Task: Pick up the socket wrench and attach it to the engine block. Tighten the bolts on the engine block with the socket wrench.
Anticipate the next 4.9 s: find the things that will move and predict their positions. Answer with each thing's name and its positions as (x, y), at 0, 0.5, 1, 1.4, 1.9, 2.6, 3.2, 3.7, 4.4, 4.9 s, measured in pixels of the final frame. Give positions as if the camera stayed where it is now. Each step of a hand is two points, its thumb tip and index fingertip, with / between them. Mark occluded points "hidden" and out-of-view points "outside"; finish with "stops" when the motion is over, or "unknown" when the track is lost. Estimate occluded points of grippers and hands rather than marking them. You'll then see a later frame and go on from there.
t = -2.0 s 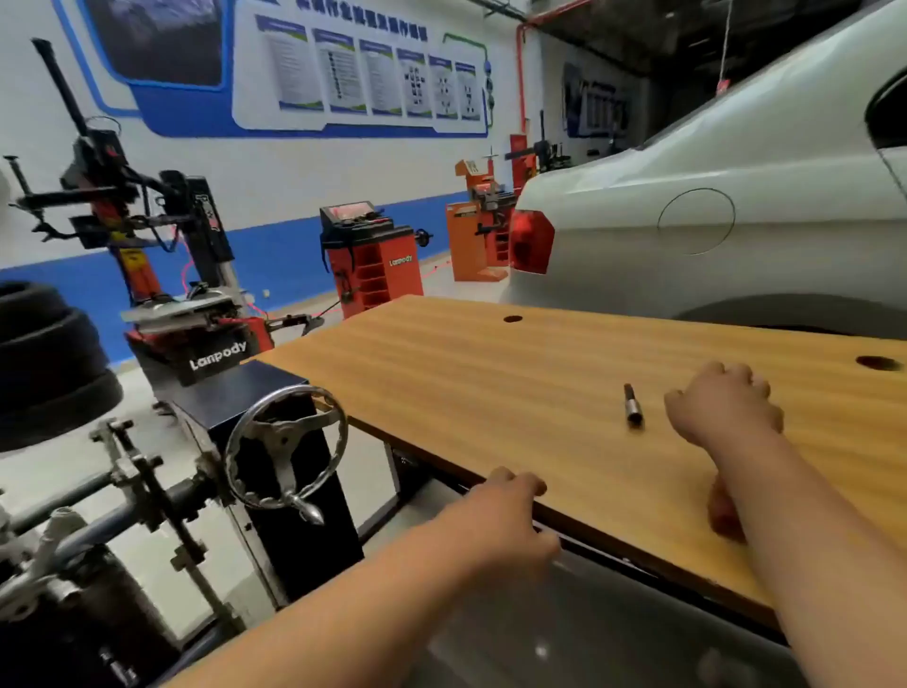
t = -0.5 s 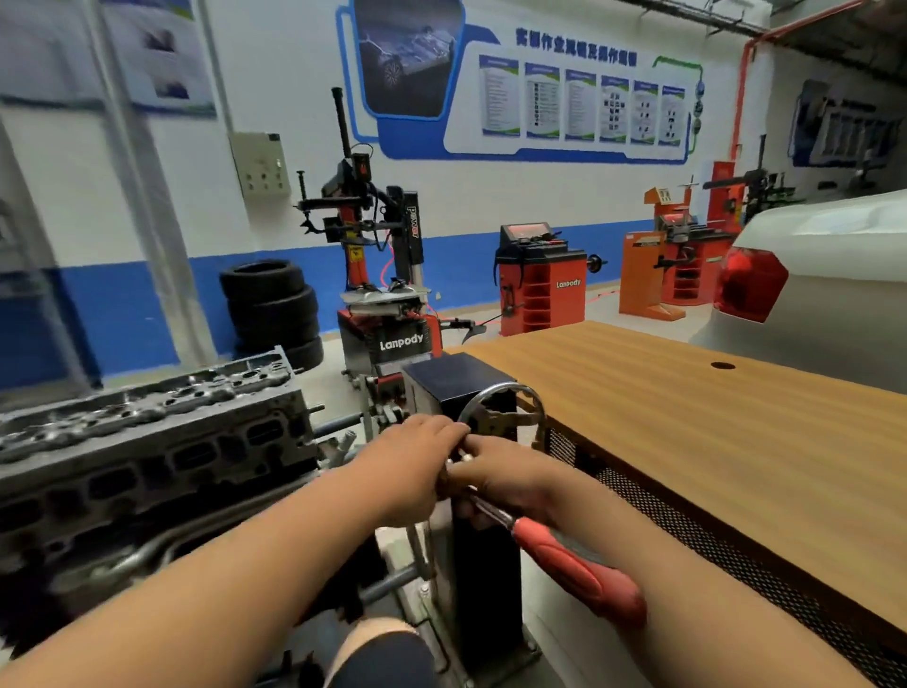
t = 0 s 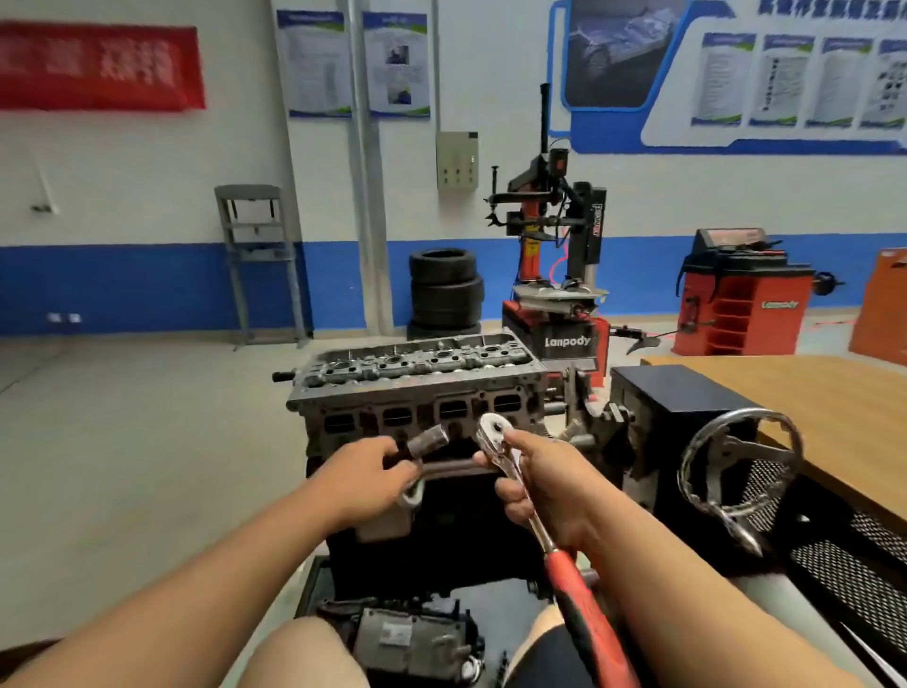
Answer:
ratchet wrench with red handle: (553, 557) (573, 527) (616, 541) (612, 532) (583, 290) (541, 279) (540, 277) (528, 288) (548, 281) (543, 288)
long chrome and black bit socket: (419, 445) (454, 474) (488, 503) (486, 393) (485, 301) (508, 330) (506, 326) (510, 334) stops
left hand: (419, 461)/(396, 475) (459, 496)/(444, 512) (493, 551)/(470, 546) (520, 500)/(530, 489) (503, 233)/(512, 263) (502, 284)/(517, 293) (499, 274)/(514, 286) (505, 285)/(515, 295) (501, 286)/(518, 302) (508, 286)/(523, 301)
right hand: (494, 435)/(478, 453) (505, 428)/(493, 466) (526, 452)/(488, 475) (518, 446)/(509, 472) (511, 244)/(492, 239) (552, 303)/(556, 303) (544, 296)/(548, 302) (538, 315)/(543, 315) (571, 301)/(569, 306) (575, 319)/(569, 316)

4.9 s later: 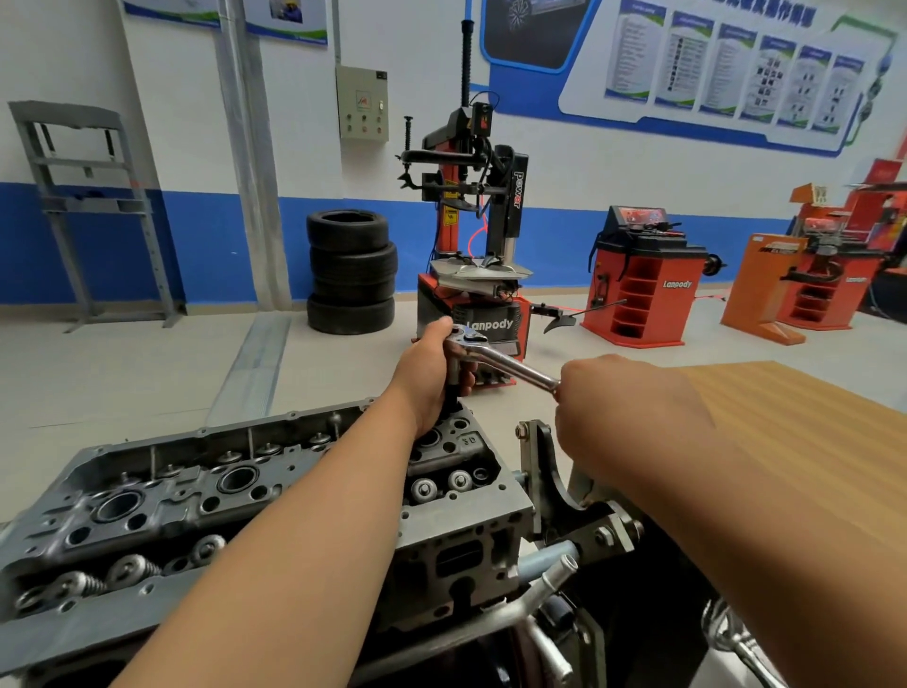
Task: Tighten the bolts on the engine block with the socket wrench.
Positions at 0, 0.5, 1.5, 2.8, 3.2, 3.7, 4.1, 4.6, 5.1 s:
ratchet wrench with red handle: (550, 386) (565, 346) (571, 306) (467, 393) (475, 392) (442, 328) (478, 342) (494, 388) (419, 322)
long chrome and black bit socket: (452, 383) (464, 379) (445, 338) (372, 399) (377, 401) (383, 385) (385, 392) (376, 403) (378, 392)
left hand: (450, 319)/(476, 347) (461, 329)/(478, 358) (449, 257)/(465, 291) (367, 326)/(400, 360) (371, 331)/(395, 368) (384, 334)/(395, 368) (383, 334)/(397, 374) (364, 318)/(406, 373) (390, 324)/(393, 378)
right hand: (576, 403)/(568, 400) (575, 336)/(579, 343) (577, 311)/(593, 309) (486, 409)/(490, 398) (506, 403)/(497, 397) (451, 324)/(454, 328) (476, 349)/(485, 334) (507, 400)/(507, 393) (424, 331)/(422, 332)

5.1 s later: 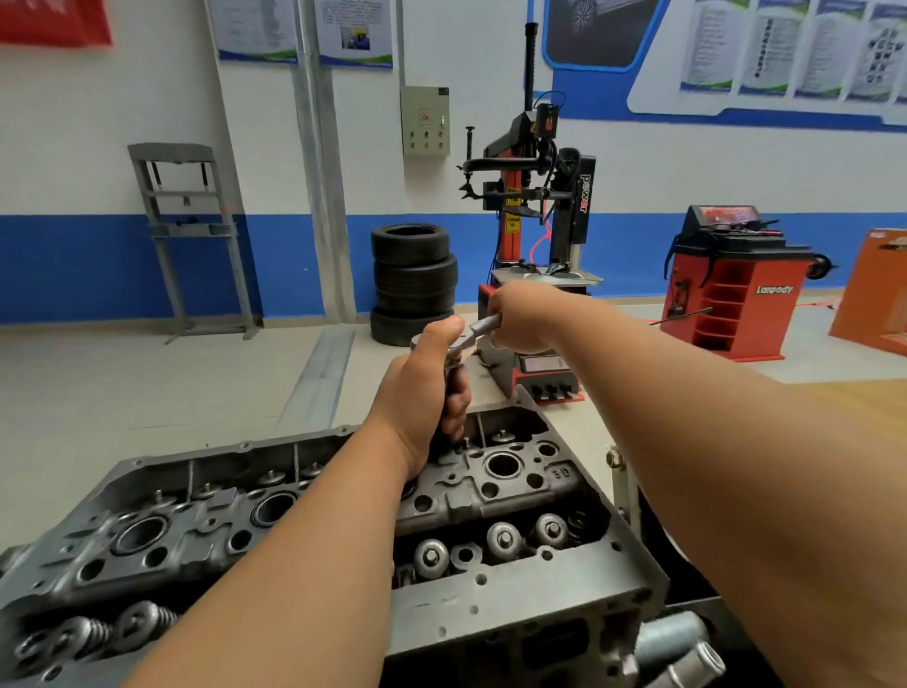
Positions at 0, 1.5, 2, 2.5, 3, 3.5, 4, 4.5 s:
ratchet wrench with red handle: (490, 323) (519, 325) (529, 454) (540, 325) (600, 361) (580, 350) (506, 325) (519, 401)
left hand: (461, 319)/(464, 387) (458, 313)/(466, 379) (430, 310)/(478, 381) (476, 328)/(477, 374) (472, 323)/(471, 382) (470, 323)/(482, 377) (472, 318)/(465, 378) (426, 309)/(473, 381)
right hand: (496, 333)/(494, 334) (551, 340)/(549, 319) (557, 536)/(550, 452) (568, 329)/(570, 330) (594, 394)/(638, 392) (611, 380)/(592, 332) (526, 345)/(520, 317) (510, 504)/(525, 369)

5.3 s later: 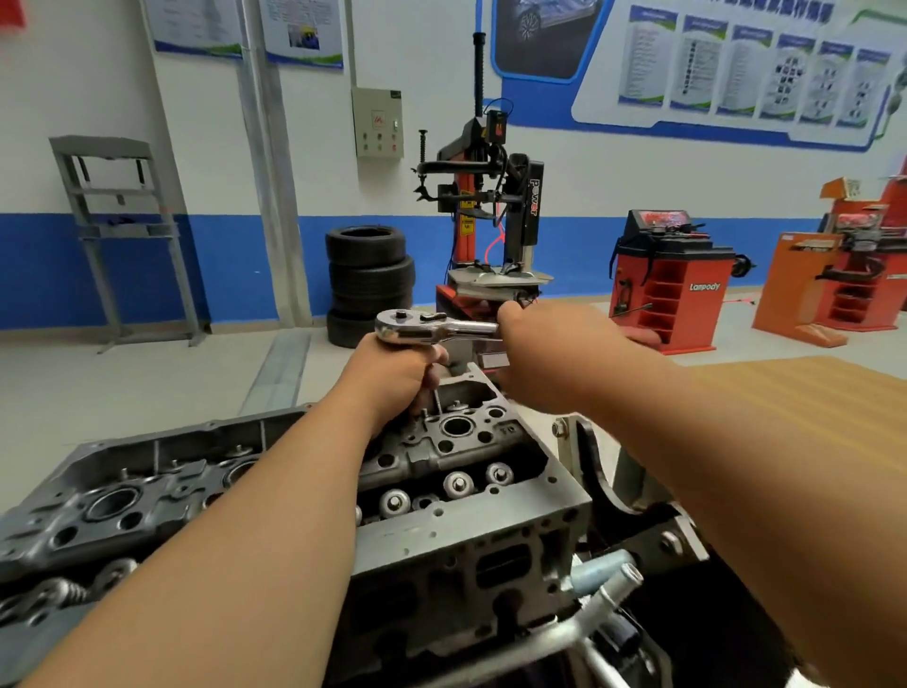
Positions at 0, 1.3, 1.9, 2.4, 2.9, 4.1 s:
ratchet wrench with red handle: (489, 331) (491, 387) (454, 316) (481, 339) (475, 330) (483, 377)
left hand: (436, 349)/(444, 363) (395, 330)/(408, 335) (434, 340)/(435, 358) (419, 341)/(428, 348) (436, 345)/(435, 363) (407, 337)/(411, 325)
right hand: (509, 360)/(515, 340) (462, 407)/(470, 351) (457, 320)/(472, 325) (489, 372)/(502, 344) (485, 338)/(503, 344) (500, 422)/(485, 396)

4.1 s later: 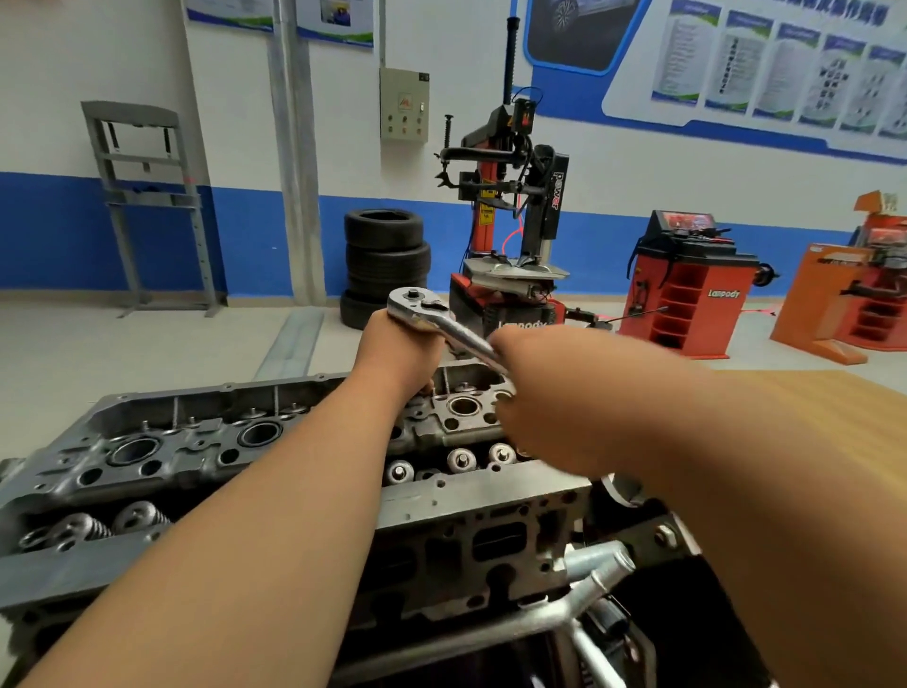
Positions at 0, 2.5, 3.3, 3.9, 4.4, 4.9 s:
ratchet wrench with red handle: (493, 357) (471, 340) (509, 314) (490, 310) (466, 298) (494, 341)
left hand: (421, 316)/(426, 305) (430, 331)/(432, 333) (445, 322)/(439, 343) (439, 320)/(439, 339) (436, 317)/(442, 331) (421, 315)/(433, 313)
right hand: (507, 402)/(494, 377) (477, 385)/(476, 346) (519, 343)/(535, 309) (510, 326)/(513, 325) (474, 321)/(483, 296) (467, 348)/(466, 296)

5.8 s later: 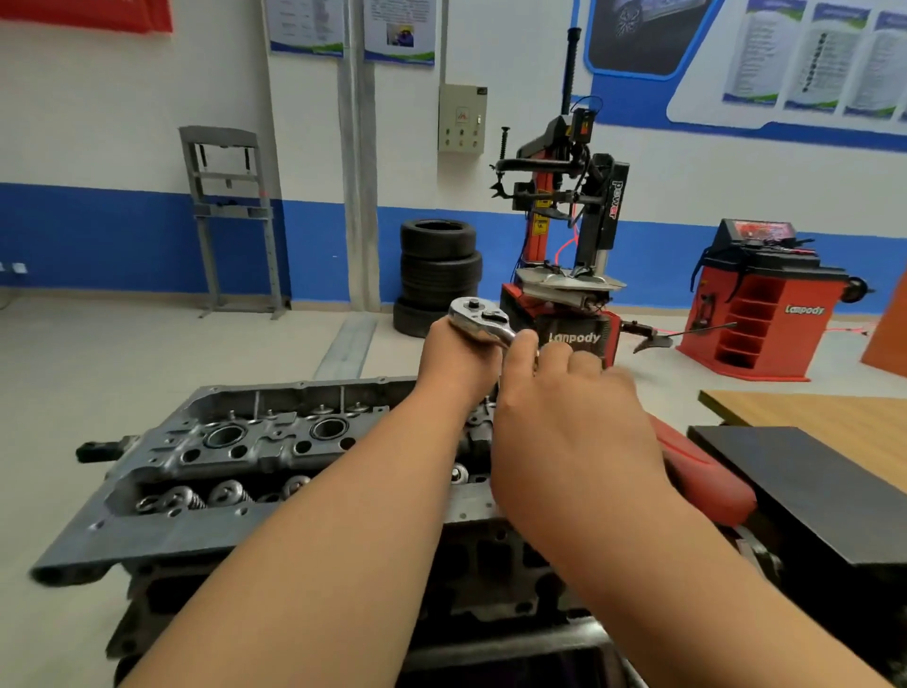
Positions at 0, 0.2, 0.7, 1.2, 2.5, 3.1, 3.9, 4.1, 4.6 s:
ratchet wrench with red handle: (553, 372) (553, 359) (498, 303) (539, 375) (567, 337) (543, 318) (510, 301) (526, 305) (559, 368)
left hand: (494, 332)/(488, 337) (475, 325)/(489, 322) (484, 339)/(494, 347) (542, 363)/(536, 347) (488, 341)/(499, 343) (496, 337)/(503, 344) (501, 338)/(505, 343) (501, 345)/(500, 336) (479, 333)/(496, 338)
right hand: (517, 387)/(525, 313) (520, 376)/(523, 320) (503, 334)/(489, 288) (505, 384)/(503, 353) (543, 335)/(550, 338) (534, 326)/(555, 330) (492, 311)/(491, 311) (507, 307)/(512, 319) (523, 353)/(524, 336)

